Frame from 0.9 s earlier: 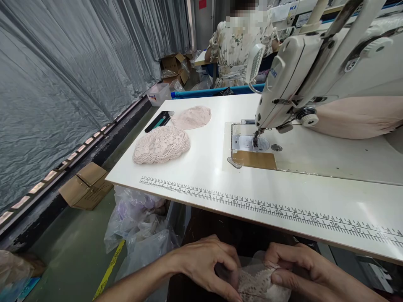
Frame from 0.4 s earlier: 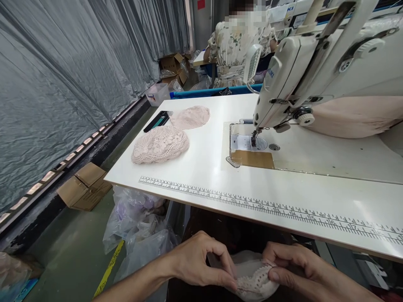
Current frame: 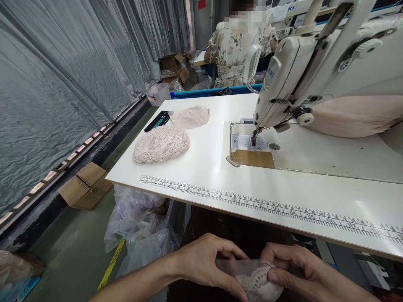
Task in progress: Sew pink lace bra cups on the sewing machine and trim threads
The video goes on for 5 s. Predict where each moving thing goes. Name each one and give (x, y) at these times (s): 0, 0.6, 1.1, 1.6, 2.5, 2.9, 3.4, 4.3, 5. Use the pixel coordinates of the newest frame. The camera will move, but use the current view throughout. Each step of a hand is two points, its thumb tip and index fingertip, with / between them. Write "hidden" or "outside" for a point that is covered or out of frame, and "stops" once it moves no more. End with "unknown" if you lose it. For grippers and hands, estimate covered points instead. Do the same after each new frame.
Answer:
pink lace bra cup with sheer lining: (255, 280) (257, 285) (255, 286) (258, 286) (248, 290) (250, 289) (244, 288) (248, 291) (249, 288)
left hand: outside/(249, 264) (248, 300)/(245, 288) (249, 301)/(246, 290) (254, 301)/(248, 285) (232, 289)/(235, 286) (238, 301)/(240, 287) (236, 298)/(237, 288) outside/(243, 289) outside/(243, 289)
right hand: (261, 269)/(272, 284) (265, 296)/(265, 286) (262, 293)/(270, 295) (263, 287)/(274, 293) (259, 288)/(271, 297) (254, 283)/(269, 296) (252, 289)/(266, 298) (251, 291)/(254, 296) (255, 293)/(261, 299)

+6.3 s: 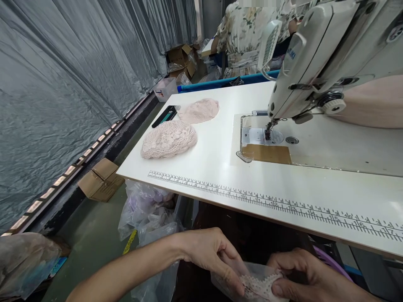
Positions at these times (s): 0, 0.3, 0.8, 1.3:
left hand: outside/(253, 283) outside/(247, 287) outside/(257, 290) (252, 296)/(248, 288)
right hand: (263, 283)/(270, 294) (265, 284)/(267, 294) (270, 292)/(268, 287) (276, 289)/(273, 286)

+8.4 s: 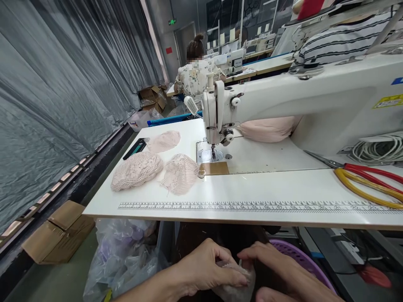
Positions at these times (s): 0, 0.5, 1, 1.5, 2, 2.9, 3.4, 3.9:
pink lace bra cup with sheer lining: (237, 284) (235, 284) (231, 285) (231, 281) (227, 279) (229, 285) (222, 263) (190, 187)
left hand: (253, 285)/(244, 284) outside/(237, 288) outside/(236, 288) outside/(226, 288) (239, 298)/(232, 283) (232, 267)/(231, 285) (230, 281)/(218, 277) (205, 171)/(191, 172)
right hand: (254, 297)/(241, 266) (239, 276)/(253, 285) (231, 271)/(246, 279) (225, 262)/(246, 274) (226, 268)/(244, 280) (232, 267)/(248, 280) unknown

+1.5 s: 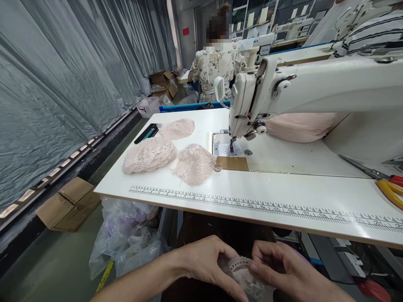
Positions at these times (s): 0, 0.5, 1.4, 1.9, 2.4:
pink lace bra cup with sheer lining: (248, 279) (243, 277) (245, 283) (237, 260) (209, 178)
left hand: outside/(239, 285) (259, 299)/(246, 281) (255, 268)/(245, 283) (249, 280)/(231, 272) (230, 163)/(213, 162)

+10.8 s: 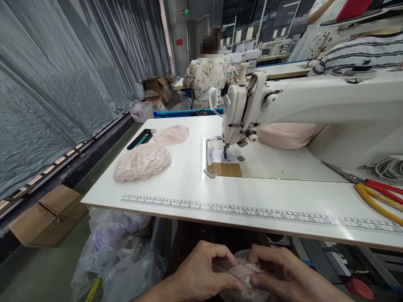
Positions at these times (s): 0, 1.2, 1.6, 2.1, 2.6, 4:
pink lace bra cup with sheer lining: (244, 279) (240, 291) (248, 292) (255, 290) (251, 293) (260, 297)
left hand: (247, 293)/(240, 275) (237, 293)/(240, 290) (237, 290)/(239, 292) outside/(242, 293) outside/(252, 299) outside/(253, 300)
right hand: (248, 275)/(258, 280) (246, 280)/(253, 294) (260, 280)/(269, 293) (254, 273)/(271, 286) (256, 271)/(271, 290) (270, 284)/(278, 300)

